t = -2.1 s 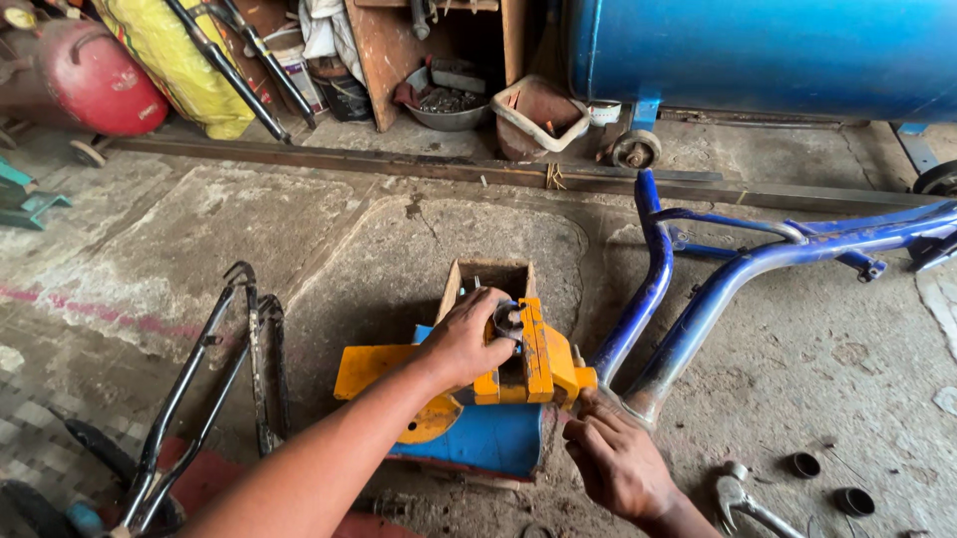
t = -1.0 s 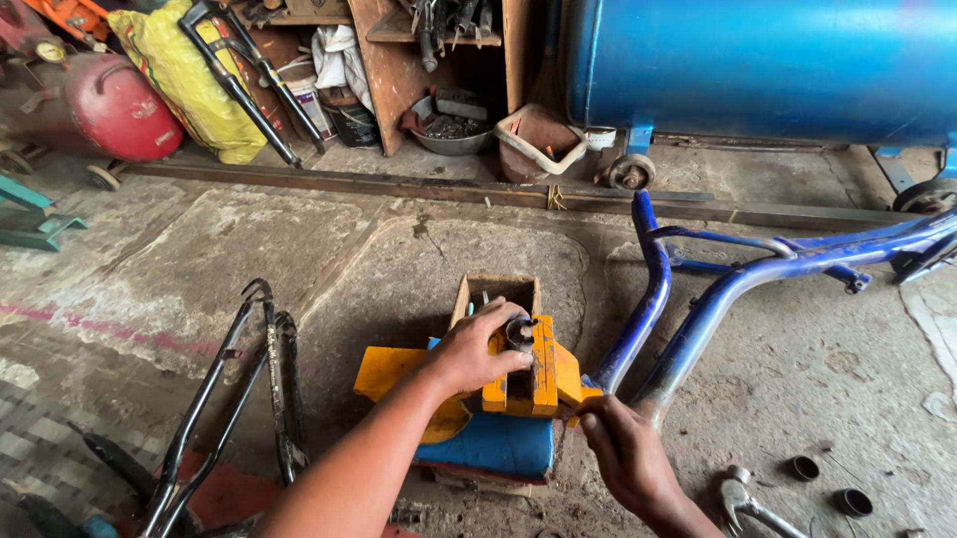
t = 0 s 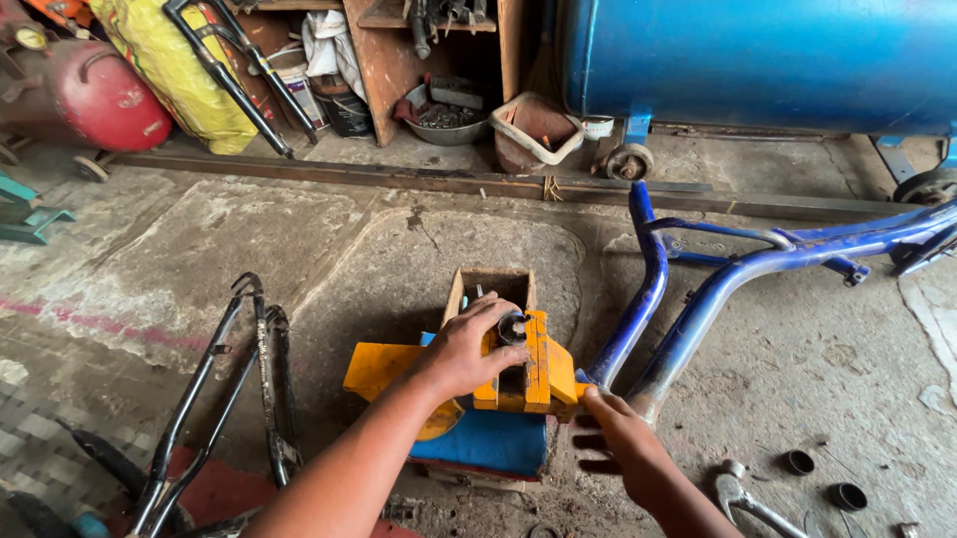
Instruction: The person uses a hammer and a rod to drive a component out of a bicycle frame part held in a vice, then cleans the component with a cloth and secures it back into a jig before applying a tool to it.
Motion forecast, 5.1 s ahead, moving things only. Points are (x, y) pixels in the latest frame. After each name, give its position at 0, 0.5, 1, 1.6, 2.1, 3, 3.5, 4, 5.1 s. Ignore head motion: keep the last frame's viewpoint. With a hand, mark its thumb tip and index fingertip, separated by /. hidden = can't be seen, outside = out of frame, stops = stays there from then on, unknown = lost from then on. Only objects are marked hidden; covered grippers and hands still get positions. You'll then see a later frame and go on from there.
left hand: (523, 357)/(512, 307) (521, 351)/(508, 300) (518, 350)/(506, 304) (520, 348)/(507, 305) (519, 351)/(506, 310) (520, 365)/(513, 321) (521, 368)/(508, 320) (552, 375)/(503, 288) (553, 367)/(468, 296)
right hand: (594, 387)/(581, 399) (591, 354)/(575, 375) (562, 347)/(556, 349) (571, 324)/(581, 294) (575, 289)/(570, 298) (592, 291)/(590, 334) (585, 337)/(587, 332) (584, 402)/(583, 389) (551, 476)/(565, 467)

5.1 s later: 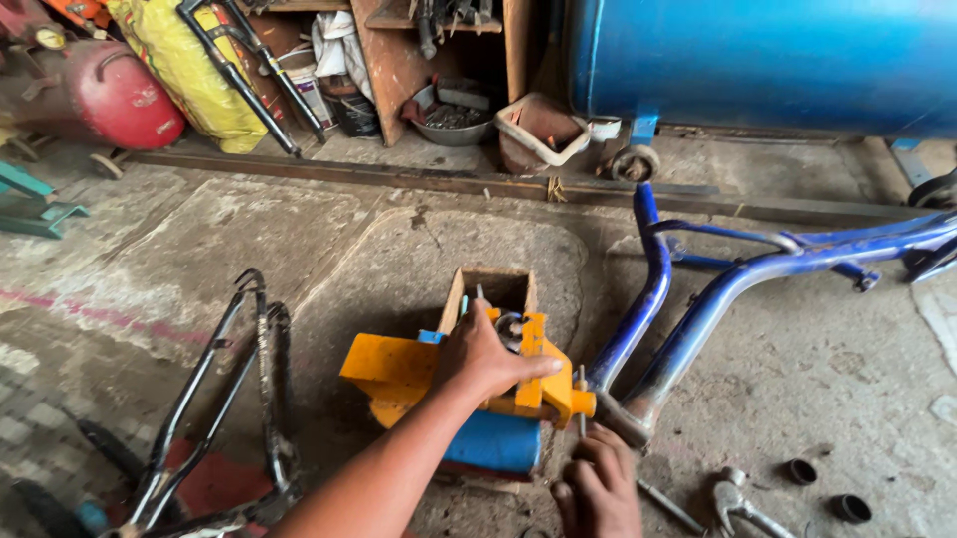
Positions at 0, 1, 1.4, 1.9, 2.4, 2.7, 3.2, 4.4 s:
yellow bench vice: (467, 377) (475, 365) (474, 365) (470, 370) (475, 375) (493, 366) (487, 371) (463, 385)
small cylindrical metal bicycle part: (511, 329) (514, 333) (513, 331) (518, 327) (523, 324) (556, 319) (547, 316) (513, 339)
left hand: (554, 369)/(470, 295) (540, 373)/(513, 304) (537, 360)/(514, 323) (547, 349)/(518, 307) (554, 337)/(516, 298) (555, 365)/(533, 289) (559, 365)/(520, 288) (508, 430)/(489, 312)
right hand: (549, 479)/(563, 471) (584, 417)/(590, 380) (582, 434)/(570, 403) (576, 442)/(557, 415) (599, 427)/(572, 445) (620, 426)/(583, 441) (610, 420)/(581, 464) (616, 387)/(573, 390)

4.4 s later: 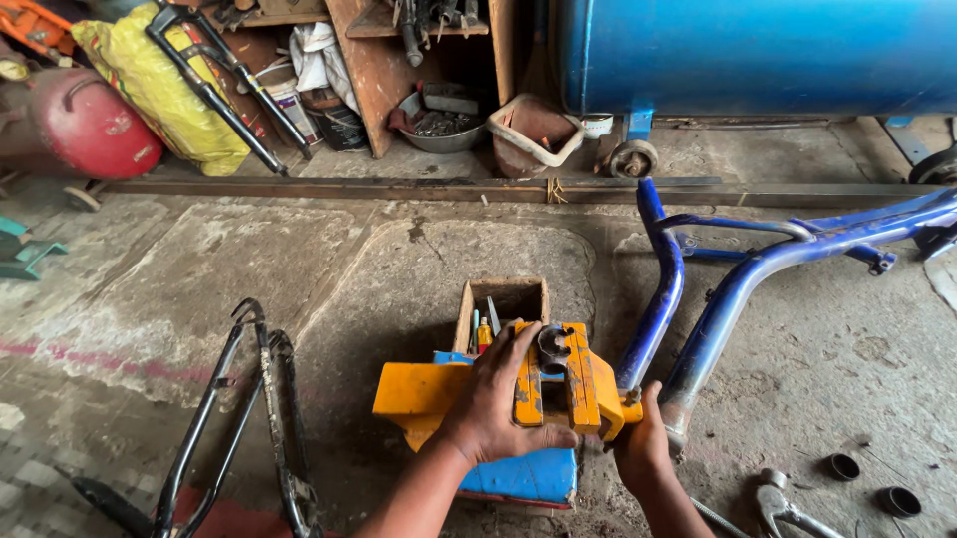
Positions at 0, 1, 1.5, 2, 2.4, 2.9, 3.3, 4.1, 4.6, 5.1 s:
yellow bench vice: (505, 398) (522, 400) (526, 424) (508, 432) (500, 421) (480, 414) (477, 394) (497, 376) (501, 394) (516, 417)
small cylindrical metal bicycle part: (553, 345) (574, 345) (571, 372) (564, 384) (537, 374) (501, 386) (507, 386) (530, 378) (537, 394) (552, 412)
left hand: (573, 446)/(534, 322) (627, 380)/(548, 311) (622, 414)/(554, 343) (610, 448)/(547, 361) (572, 429)/(523, 320) (511, 450)/(485, 326) (548, 439)/(457, 347) (568, 415)/(490, 340) (570, 427)/(497, 349) (592, 449)/(524, 377)
right hand: (658, 384)/(612, 391) (665, 425)/(640, 441) (664, 452)/(624, 479) (635, 442)/(634, 443) (629, 409)/(638, 425) (562, 405)/(556, 404) (580, 436)/(570, 432) (615, 450)/(617, 438) (610, 468)/(618, 457) (623, 483)/(606, 457)

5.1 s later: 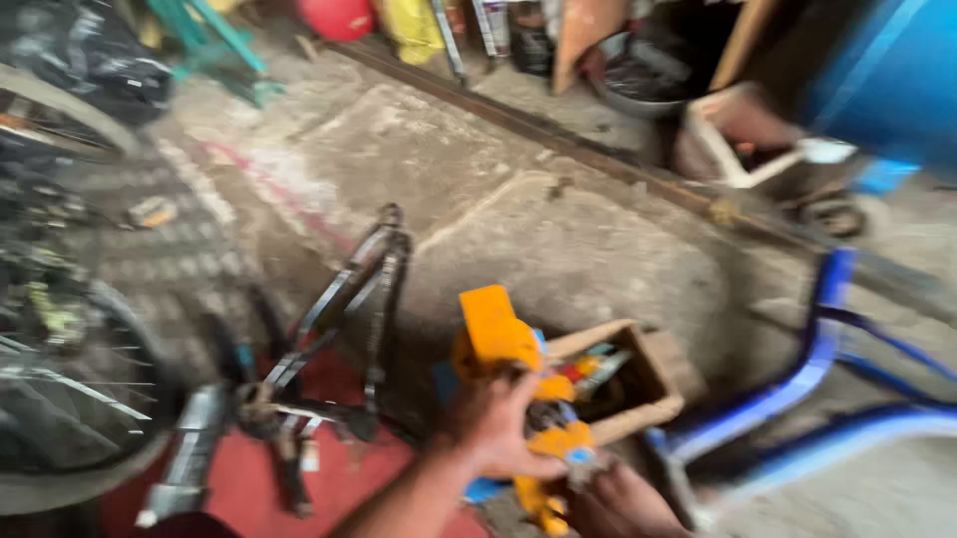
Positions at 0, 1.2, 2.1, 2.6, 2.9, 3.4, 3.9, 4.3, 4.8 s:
yellow bench vice: (516, 400) (479, 439) (522, 432) outside outside outside outside outside outside
blue-topped wooden stool with tool box: (553, 400) (553, 400) (532, 460) outside outside outside outside outside outside
small cylindrical metal bicycle part: (550, 415) (537, 450) (609, 441) outside outside (479, 531) outside outside hidden
left hand: (556, 469)/(539, 372) (486, 338)/(468, 317) (476, 390)/(454, 399) outside outside outside outside outside outside
right hand: (583, 513)/(581, 482) outside (528, 528)/(535, 531) outside outside outside outside outside outside

